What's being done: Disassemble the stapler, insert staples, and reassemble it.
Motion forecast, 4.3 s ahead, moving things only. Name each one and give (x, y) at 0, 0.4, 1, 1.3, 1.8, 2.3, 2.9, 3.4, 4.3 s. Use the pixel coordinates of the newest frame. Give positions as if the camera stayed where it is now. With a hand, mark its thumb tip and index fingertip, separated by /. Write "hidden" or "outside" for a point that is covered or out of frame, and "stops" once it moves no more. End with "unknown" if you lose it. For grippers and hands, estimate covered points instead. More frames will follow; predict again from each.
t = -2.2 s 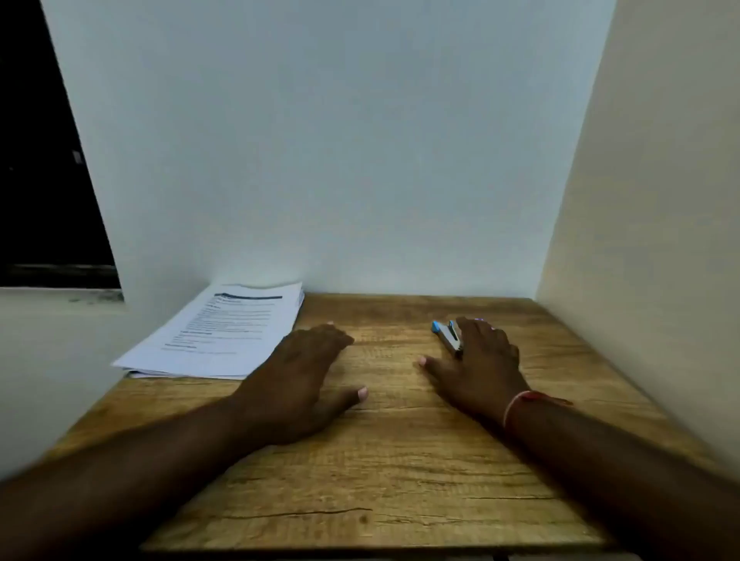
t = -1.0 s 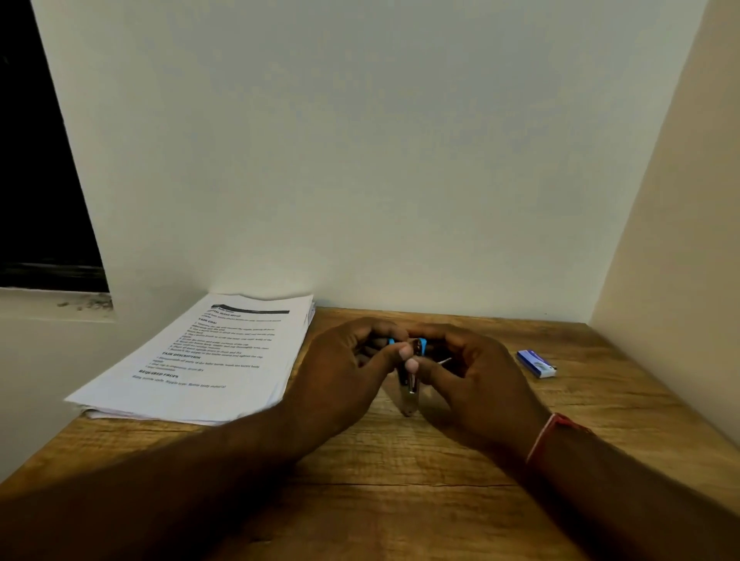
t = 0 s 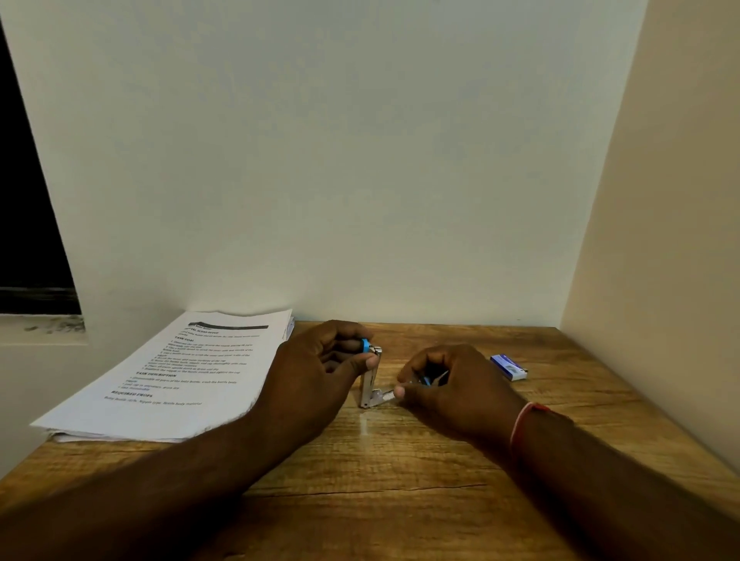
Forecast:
small blue and silver stapler: (375, 384) (383, 392) (384, 395) (382, 393) (387, 392) (391, 401) stops
left hand: (373, 359)/(368, 334) (389, 367)/(383, 340) (393, 367)/(383, 345) (383, 362)/(377, 346) (365, 404)/(353, 378) (384, 410)/(408, 366) (379, 416)/(388, 391) (378, 409)/(377, 390) (376, 407)/(368, 400)
right hand: (395, 388)/(402, 385) (389, 370)/(384, 355) (386, 365)/(386, 363) (392, 361)/(387, 362) (425, 365)/(421, 364) (413, 378)/(406, 374) (414, 379)/(408, 375) (412, 379)/(408, 376) (400, 364)/(402, 364)

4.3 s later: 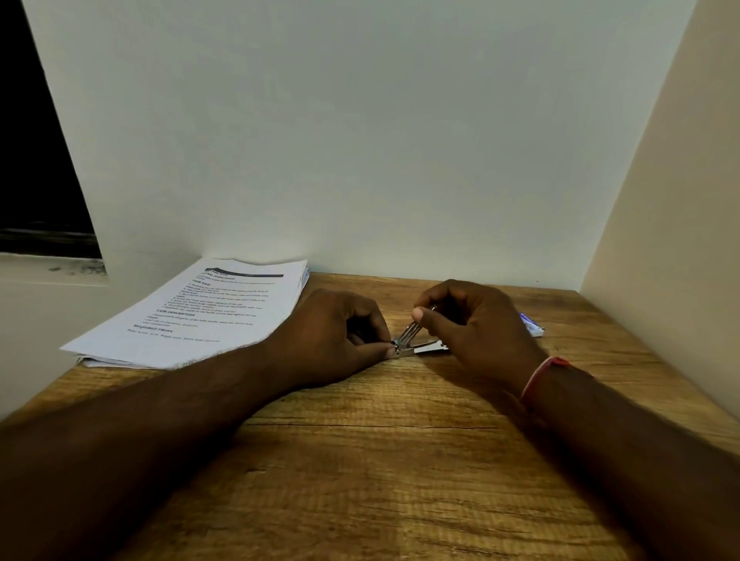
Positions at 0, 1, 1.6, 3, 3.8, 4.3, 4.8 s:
small blue and silver stapler: (406, 344) (403, 346) (383, 339) (398, 337) stops
small blue staple box: (531, 325) (531, 325) (531, 325) (477, 309) (418, 321) (413, 328) (396, 334)
left hand: (391, 351)/(384, 344) (393, 345)/(403, 329) (388, 345)/(399, 307) (388, 306)/(388, 275) (396, 315)/(387, 310) (400, 349)/(400, 314) (374, 348)/(378, 330)
right hand: (418, 312)/(420, 311) (404, 334)/(402, 286) (402, 362)/(392, 359) (465, 319)/(465, 293) (404, 338)/(410, 268) (396, 347)/(402, 272) (413, 350)/(410, 286)

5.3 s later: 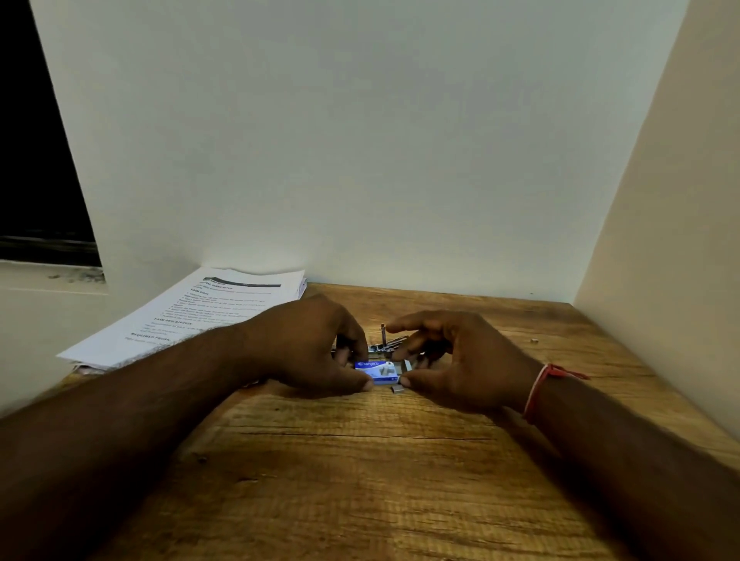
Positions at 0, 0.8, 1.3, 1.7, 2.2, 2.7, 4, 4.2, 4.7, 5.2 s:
silver strip of staples: hidden hidden hidden hidden hidden (402, 371) (392, 314) (395, 320) (394, 331) (393, 338)
left hand: (372, 380)/(364, 361) (369, 376)/(360, 363) (368, 377)/(363, 364) (368, 378)/(362, 365) (368, 378)/(361, 366) (368, 377)/(363, 365) (388, 327)/(388, 307) (392, 329)/(388, 296) (381, 337)/(392, 315) (382, 337)/(392, 330)
right hand: (407, 381)/(390, 325) (407, 367)/(402, 369) (408, 372)/(408, 372) (407, 368)/(409, 374) (401, 364)/(404, 371) (410, 371)/(412, 376) (404, 318)/(399, 324) (408, 317)/(402, 313) (411, 332)/(394, 325) (408, 340)/(388, 334)

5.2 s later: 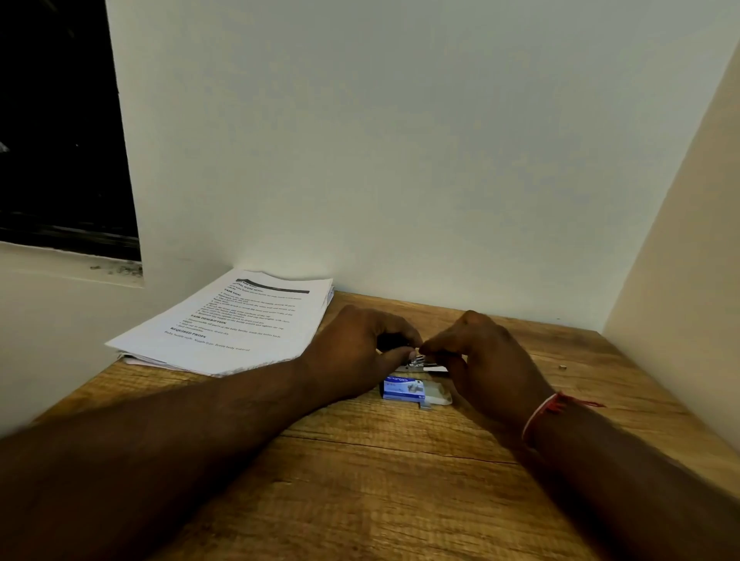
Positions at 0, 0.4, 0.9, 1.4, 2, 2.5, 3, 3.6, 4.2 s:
small blue and silver stapler: (420, 363) (421, 364) (422, 362) (426, 361) (423, 360) (426, 362) (428, 362) (418, 358) (406, 355)
left hand: (410, 350)/(421, 344) (409, 350)/(420, 340) (415, 350)/(418, 337) (415, 350)/(414, 343) (415, 347)/(408, 334) (424, 354)/(433, 349) (420, 356)/(437, 344) (397, 362)/(401, 337) (368, 344)/(361, 338)
right hand: (436, 355)/(415, 347) (438, 359)/(423, 353) (430, 361)/(423, 357) (453, 359)/(442, 356) (447, 357)/(446, 351) (439, 357)/(435, 353) (444, 355)/(439, 327) (449, 354)/(442, 334) (448, 353)/(444, 339)

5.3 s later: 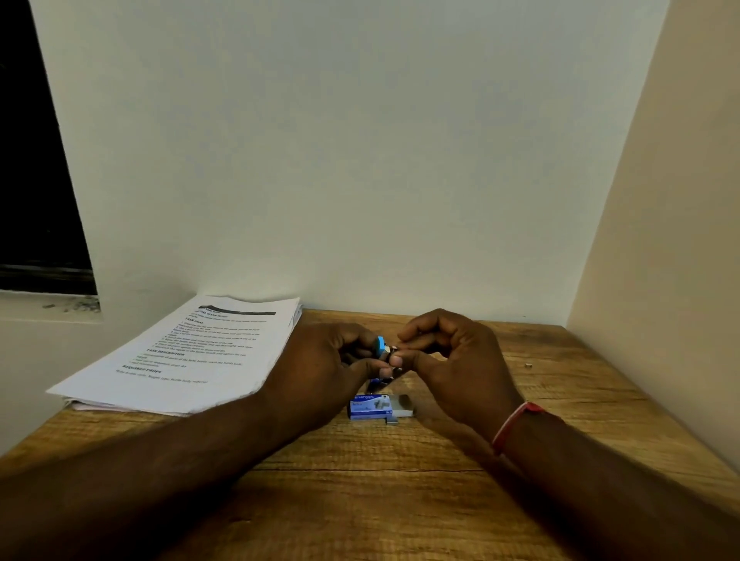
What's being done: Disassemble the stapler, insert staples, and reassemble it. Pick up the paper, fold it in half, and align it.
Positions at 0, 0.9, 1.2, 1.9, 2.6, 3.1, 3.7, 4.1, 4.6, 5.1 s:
small blue and silver stapler: (383, 361) (363, 369) (358, 373) stops
small blue staple box: (373, 406) (373, 406) (373, 406) (368, 404) (370, 405) (371, 405) (374, 406) (380, 404) (383, 405) (499, 361)
left hand: (388, 368)/(387, 353) (368, 362)/(374, 331) (374, 362)/(370, 314) (364, 420)/(356, 392) (359, 414)/(361, 392) (359, 413)/(363, 390) (356, 415)/(367, 391) (368, 413)/(376, 389) (370, 411)/(378, 390) (264, 295)/(235, 305)
right hand: (395, 362)/(405, 340) (386, 417)/(379, 409) (397, 423)/(388, 415) (392, 429)/(391, 414) (398, 386)/(400, 385) (413, 371)/(405, 374) (407, 399)/(407, 390) (405, 397)/(407, 378) (393, 414)/(389, 391) (503, 374)/(516, 365)

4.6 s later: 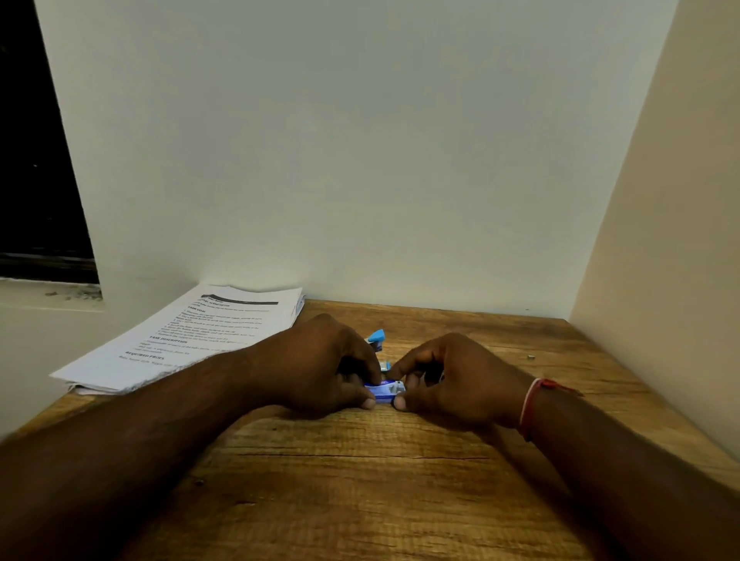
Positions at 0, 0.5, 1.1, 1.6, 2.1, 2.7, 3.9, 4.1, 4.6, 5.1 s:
small blue and silver stapler: (376, 349) (376, 349) (376, 349) (376, 349) (371, 350) (428, 342) hidden hidden hidden hidden
small blue staple box: (386, 392) (502, 352) (508, 353) (515, 354) (515, 354) (515, 354) hidden hidden hidden hidden
printed sheet of paper: (194, 331) (194, 331) (204, 346) (202, 344) (206, 339) (210, 334) (375, 311) (379, 314) (393, 355) (365, 450)
left hand: (372, 398)/(380, 378) (267, 284)/(238, 293) (222, 329)/(159, 320) (221, 325)/(160, 311) (220, 323)/(157, 309) (200, 323)/(159, 306) (305, 297)/(305, 300) (307, 302)/(305, 301) (299, 323)/(317, 313) (367, 347)/(373, 377)
right hand: (396, 402)/(392, 380) (505, 365)/(518, 357) (455, 344)/(474, 311) (368, 366)/(375, 298) (382, 341)/(379, 330) (434, 332)/(434, 321) (434, 307)/(432, 303) (440, 312)/(436, 307) (454, 320)/(441, 307) (424, 343)/(412, 341)

